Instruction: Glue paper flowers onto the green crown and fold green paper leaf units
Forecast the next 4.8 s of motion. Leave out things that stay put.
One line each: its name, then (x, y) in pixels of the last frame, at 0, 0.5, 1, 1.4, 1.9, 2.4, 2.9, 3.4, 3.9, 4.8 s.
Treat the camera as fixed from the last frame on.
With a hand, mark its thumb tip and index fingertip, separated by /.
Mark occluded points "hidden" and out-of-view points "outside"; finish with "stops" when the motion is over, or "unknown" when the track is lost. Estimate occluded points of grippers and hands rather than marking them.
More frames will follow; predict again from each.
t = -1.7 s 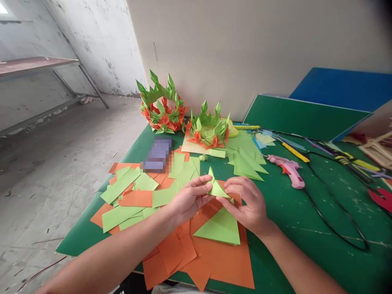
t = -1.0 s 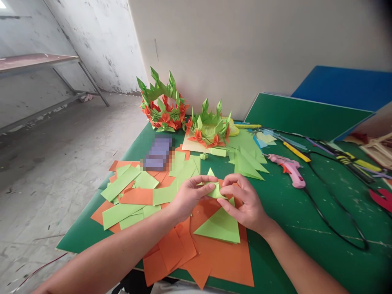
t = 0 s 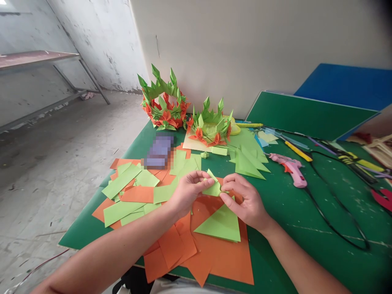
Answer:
left hand: (215, 179)/(208, 181) (215, 179)/(211, 179) (218, 182)/(215, 180) (218, 187)/(219, 182) (218, 188)/(222, 183) (217, 180)/(216, 180) (216, 187)/(215, 178) (216, 185)/(217, 180) (218, 184)/(216, 181) (222, 187)/(220, 184)
right hand: (224, 193)/(223, 197) (225, 192)/(226, 196) (222, 194)/(222, 195) (219, 193)/(220, 196) (218, 190)/(225, 191) (221, 190)/(221, 192) (218, 191)/(217, 191) (220, 192)/(218, 193) (219, 189)/(222, 194) (221, 190)/(228, 195)

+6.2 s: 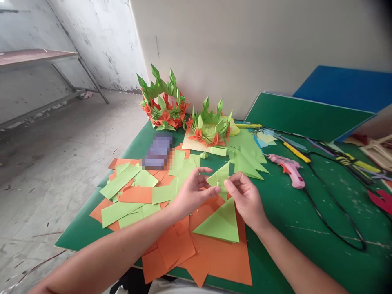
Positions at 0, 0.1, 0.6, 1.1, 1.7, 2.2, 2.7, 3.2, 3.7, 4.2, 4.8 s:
small folded green paper leaf unit: (220, 179) (220, 179) (219, 180) (218, 191) (218, 191) (218, 189) (217, 193) (216, 195) (214, 186) (216, 191) (222, 183)
left hand: (220, 187)/(210, 173) (220, 186)/(210, 174) (216, 185)/(209, 174) (222, 193)/(213, 180) (223, 190)/(214, 178) (221, 192)/(213, 180) (224, 191)/(213, 183) (219, 194)/(209, 182) (216, 187)/(208, 178) (219, 184)/(214, 188) (211, 174)/(212, 179)
right hand: (226, 181)/(229, 186) (225, 182)/(228, 187) (222, 183)/(223, 186) (223, 182)/(227, 193) (222, 182)/(223, 191) (218, 184)/(221, 194) (220, 186)/(229, 198) (225, 182)/(223, 195) (218, 186)/(217, 192) (217, 192)/(225, 202) (225, 185)/(224, 190)

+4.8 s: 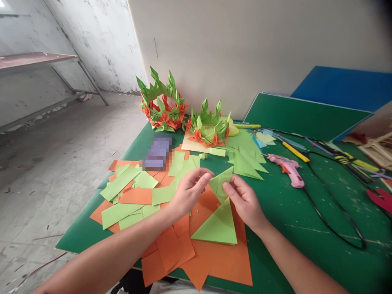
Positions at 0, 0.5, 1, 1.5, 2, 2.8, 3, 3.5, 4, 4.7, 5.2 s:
small folded green paper leaf unit: (220, 183) (220, 178) (218, 182) (215, 193) (215, 191) (218, 191) (218, 191) (218, 189) (217, 191) (211, 188) (208, 187)
left hand: (209, 174)/(211, 180) (222, 189)/(220, 189) (214, 174)/(218, 183) (218, 186)/(216, 184) (219, 185)/(217, 182) (221, 188)/(221, 187) (221, 186)/(220, 184) (219, 185)/(220, 183) (220, 186)/(220, 184) (219, 189)/(216, 183) (216, 185)/(214, 180)
right hand: (224, 185)/(223, 190) (222, 186)/(223, 190) (229, 188)/(221, 185) (228, 182)/(224, 175) (227, 182)/(223, 178) (227, 185)/(223, 183) (229, 185)/(226, 183) (226, 185)/(224, 181) (226, 185)/(223, 185) (222, 188)/(214, 182) (222, 189)/(209, 177)

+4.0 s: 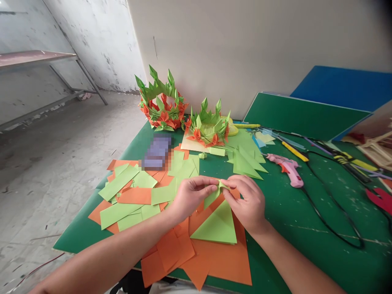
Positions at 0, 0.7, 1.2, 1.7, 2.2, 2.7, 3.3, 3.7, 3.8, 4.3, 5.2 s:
small folded green paper leaf unit: (216, 191) (211, 188) (208, 187) (205, 185) (209, 183) (212, 189) (213, 186) stops
left hand: (219, 186)/(219, 184) (218, 189)/(215, 183) (215, 185)/(213, 180) (212, 182)/(210, 176) (214, 181)/(210, 178) (220, 188)/(214, 183) (217, 192)/(215, 178) (215, 188)/(205, 176) (215, 188)/(207, 179) (216, 190)/(214, 182) (215, 185)/(211, 181)
right hand: (226, 185)/(223, 185) (222, 188)/(213, 182) (221, 189)/(209, 177) (224, 189)/(207, 174) (224, 185)/(215, 172) (220, 185)/(221, 189) (220, 182)/(221, 185) (217, 185)/(219, 181) (217, 185)/(219, 181) (216, 186)/(218, 183) (215, 187)/(217, 188)

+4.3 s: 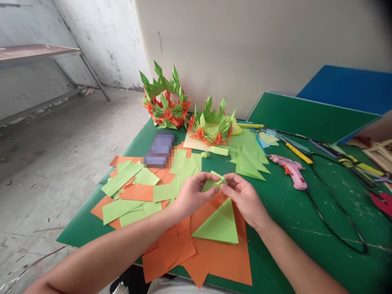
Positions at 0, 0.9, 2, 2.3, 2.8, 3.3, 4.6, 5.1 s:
left hand: (220, 189)/(218, 181) (219, 184)/(216, 180) (219, 184)/(210, 180) (215, 186)/(222, 192) (214, 176)/(214, 172) (216, 179)/(215, 173) (218, 183)/(218, 177) (216, 185)/(223, 180)
right hand: (221, 185)/(222, 182) (220, 186)/(222, 187) (222, 184)/(223, 186) (223, 184)/(225, 186) (220, 197)/(229, 184) (223, 188)/(229, 190) (221, 188)/(222, 189) (222, 186)/(223, 191)

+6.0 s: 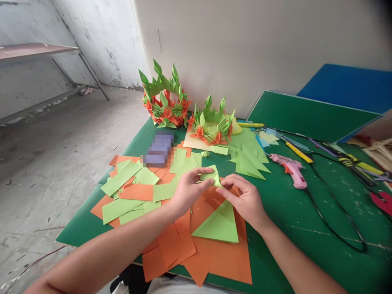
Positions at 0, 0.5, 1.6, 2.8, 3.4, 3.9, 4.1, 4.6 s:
small folded green paper leaf unit: (212, 176) (212, 178) (217, 180) (217, 179) (216, 187) stops
left hand: (216, 179)/(213, 172) (216, 182)/(215, 177) (216, 185)/(221, 182) (222, 187)/(220, 177) (222, 186)/(217, 180) (220, 184)/(220, 182) (222, 188)/(222, 183) (222, 189)/(217, 188)
right hand: (219, 188)/(222, 190) (217, 188)/(218, 190) (218, 187)/(225, 184) (221, 186)/(228, 200) (222, 192)/(220, 183) (225, 187)/(223, 187) stops

